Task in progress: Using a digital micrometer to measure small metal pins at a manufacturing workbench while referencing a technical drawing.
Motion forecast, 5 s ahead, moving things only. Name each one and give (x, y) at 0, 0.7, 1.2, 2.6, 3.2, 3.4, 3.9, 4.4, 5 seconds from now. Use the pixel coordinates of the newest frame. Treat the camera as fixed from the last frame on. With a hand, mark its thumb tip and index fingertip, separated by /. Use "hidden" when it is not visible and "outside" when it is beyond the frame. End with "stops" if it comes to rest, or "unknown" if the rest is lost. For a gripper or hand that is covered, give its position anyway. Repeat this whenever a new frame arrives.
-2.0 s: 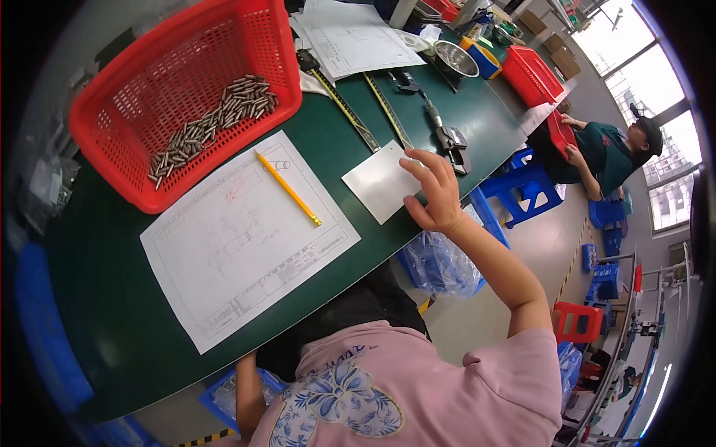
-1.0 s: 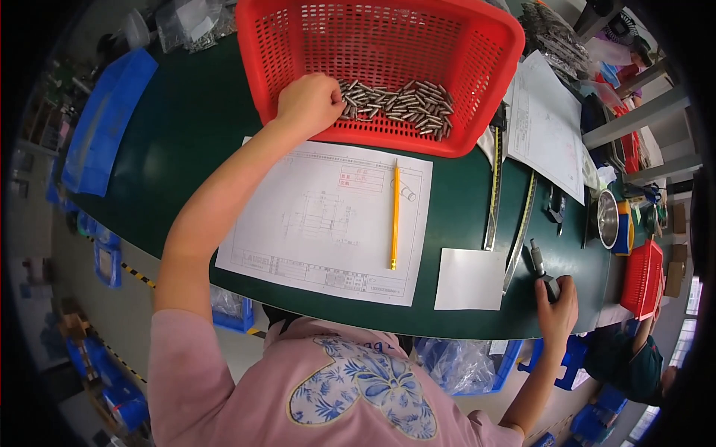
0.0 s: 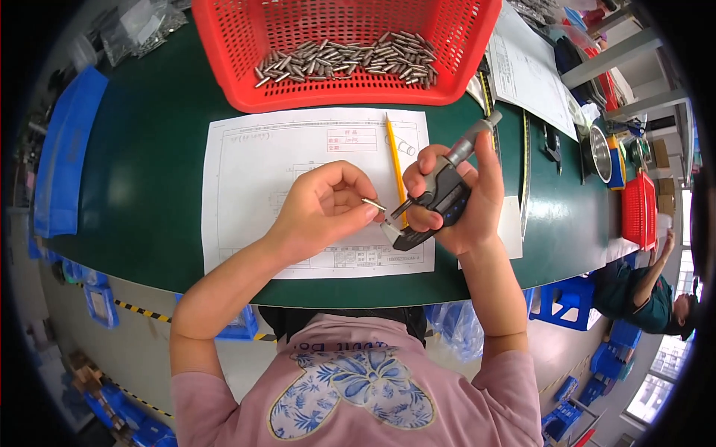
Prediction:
small metal pin: (374, 205) (377, 237) (374, 243) (371, 237) (373, 243) (373, 237) (373, 238) (368, 234) (367, 231)
left hand: (372, 212)/(371, 196) (373, 246)/(373, 227) (369, 253)/(369, 235) (368, 240)/(371, 226) (366, 238)/(363, 231) (368, 238)/(369, 228) (368, 245)/(374, 227) (363, 241)/(370, 222) (364, 239)/(369, 220)
right hand: (484, 135)/(433, 164) (476, 146)/(417, 183) (461, 147)/(412, 187) (463, 149)/(407, 185) (471, 145)/(398, 180) (467, 148)/(402, 173) (469, 145)/(406, 182) (464, 151)/(397, 180) (462, 150)/(400, 178)

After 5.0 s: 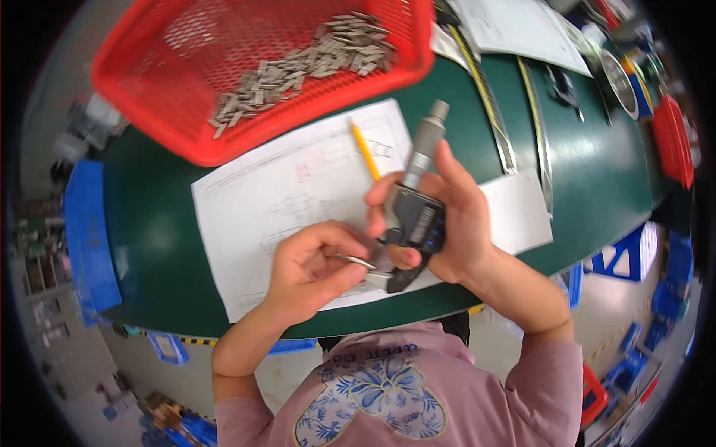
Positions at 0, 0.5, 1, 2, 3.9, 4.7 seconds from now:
digital micrometer: (412, 209) (422, 210) (430, 190) (421, 203) (452, 206) (429, 212)
small metal pin: hidden hidden (370, 245) (368, 254) (402, 262) (376, 265)
left hand: (359, 269)/(358, 250) (245, 93)/(240, 92) (355, 247)/(362, 232) (365, 264)/(360, 241) (398, 275)/(403, 261) (377, 275)/(384, 260)
right hand: (447, 141)/(377, 199) (456, 140)/(391, 200) (464, 128)/(395, 175) (458, 134)/(381, 190) (483, 131)/(421, 197) (472, 135)/(388, 202)

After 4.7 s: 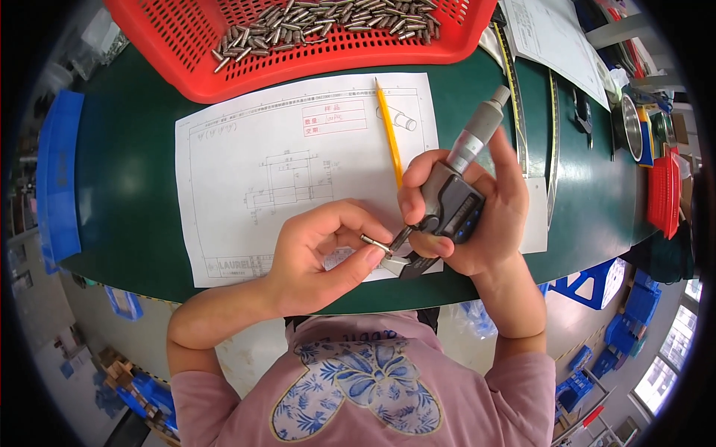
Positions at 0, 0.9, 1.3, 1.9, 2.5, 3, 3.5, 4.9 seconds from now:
digital micrometer: (449, 194) (444, 191) (442, 189) (442, 192) (454, 189) (437, 196) (453, 176) (447, 181)
small metal pin: (376, 242) (368, 240) (362, 236) (363, 240) (305, 134) hidden hidden hidden
small metal pin: hidden hidden hidden hidden hidden hidden (376, 211) (362, 217)
left hand: (374, 254)/(386, 238) (366, 251)/(377, 236) (362, 250)/(372, 230) (362, 251)/(377, 232) (317, 143)/(318, 129) (265, 24)/(265, 17) (362, 201)/(362, 187) (356, 227)/(367, 200)
right hand: (504, 127)/(412, 174) (495, 123)/(405, 171) (489, 123)/(402, 174) (487, 124)/(399, 173) (502, 132)/(424, 168) (486, 131)/(397, 176) (499, 124)/(425, 147) (497, 121)/(416, 155)

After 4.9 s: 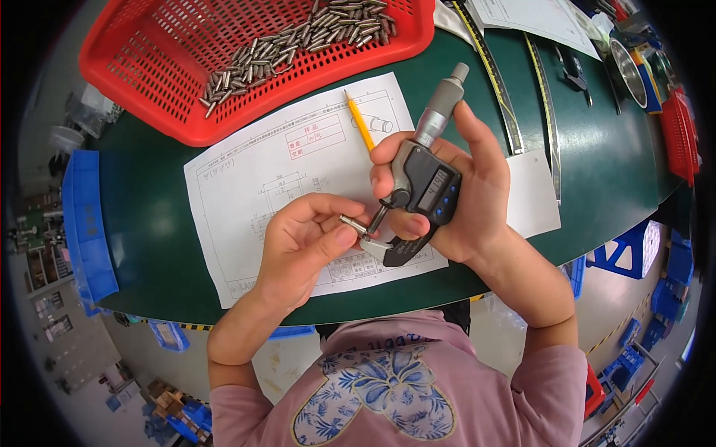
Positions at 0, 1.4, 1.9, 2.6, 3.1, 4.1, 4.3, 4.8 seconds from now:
digital micrometer: (424, 174) (426, 175) (429, 169) (430, 171) (422, 172) (445, 178) (443, 183) (445, 172)
small metal pin: hidden hidden (355, 214) (358, 216) (352, 220) (376, 229) stops
left hand: (348, 235)/(356, 207) (234, 56)/(233, 48) (348, 219)/(351, 201) (354, 220)/(356, 201) (350, 221)/(350, 209) (383, 243)/(375, 223) (390, 245)/(381, 226) (386, 237)/(381, 222)
right hand: (466, 100)/(385, 155) (471, 105)/(389, 155) (471, 106)/(391, 143) (476, 103)/(397, 148) (467, 102)/(382, 151) (500, 103)/(408, 163) (491, 99)/(415, 165) (483, 98)/(414, 154)

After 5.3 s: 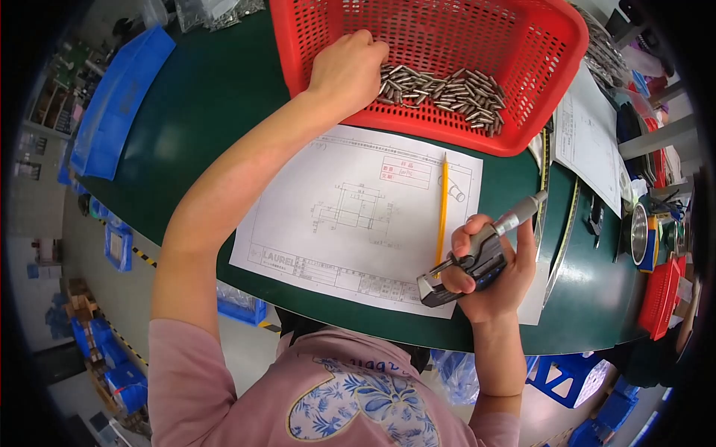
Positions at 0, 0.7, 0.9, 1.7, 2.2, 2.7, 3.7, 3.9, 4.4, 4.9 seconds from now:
digital micrometer: (483, 251) (472, 247) (478, 249) (487, 238) (489, 238) (486, 240) (554, 260) (586, 286) (577, 272) hidden
small metal pin: hidden hidden hidden (407, 255) (406, 256) (408, 260) (358, 185) (255, 164) (247, 174) (323, 158)
left hand: (378, 68)/(381, 59) (400, 66)/(400, 62) (416, 74)/(417, 71) (407, 265)/(415, 250) (403, 265)/(409, 245) (402, 265)/(409, 250) (356, 198)/(355, 181) (254, 158)/(257, 150) (243, 172)/(246, 171) (326, 169)/(323, 161)
right hand: (535, 215)/(478, 228) (532, 209)/(474, 219) (536, 212)/(481, 220) (523, 206)/(464, 213) (524, 201)/(458, 217) (516, 204)/(454, 214) (568, 226)/(535, 217) (594, 263)/(582, 266) (583, 254)/(585, 262) (533, 200)/(525, 183)

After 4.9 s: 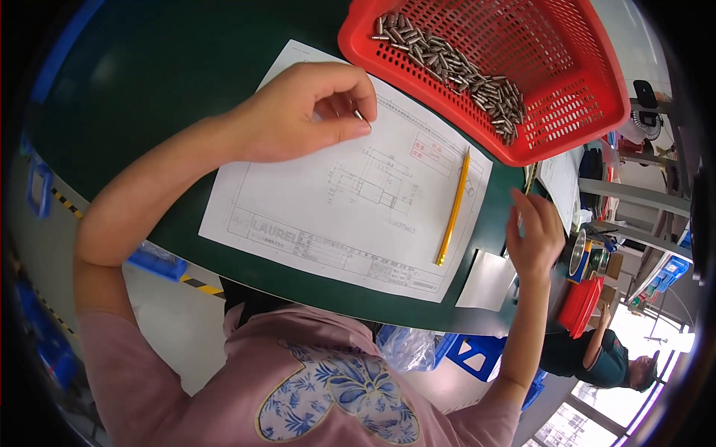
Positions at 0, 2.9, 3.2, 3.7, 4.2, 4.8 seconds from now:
yellow pencil: (454, 206) (405, 300) (397, 294) (439, 190) stops
small metal pin: (360, 116) (358, 150) (355, 149) (332, 124) hidden hidden
left hand: (359, 129)/(360, 119) (342, 158)/(353, 141) (347, 155)/(354, 141) (326, 130)/(331, 123) (399, 41)/(404, 29) (458, 58)/(464, 56)
right hand: (522, 212)/(522, 197) (354, 229)/(376, 236) (361, 225)/(385, 231) (497, 238)/(512, 223) (520, 287)/(529, 278) (525, 299)/(536, 289)

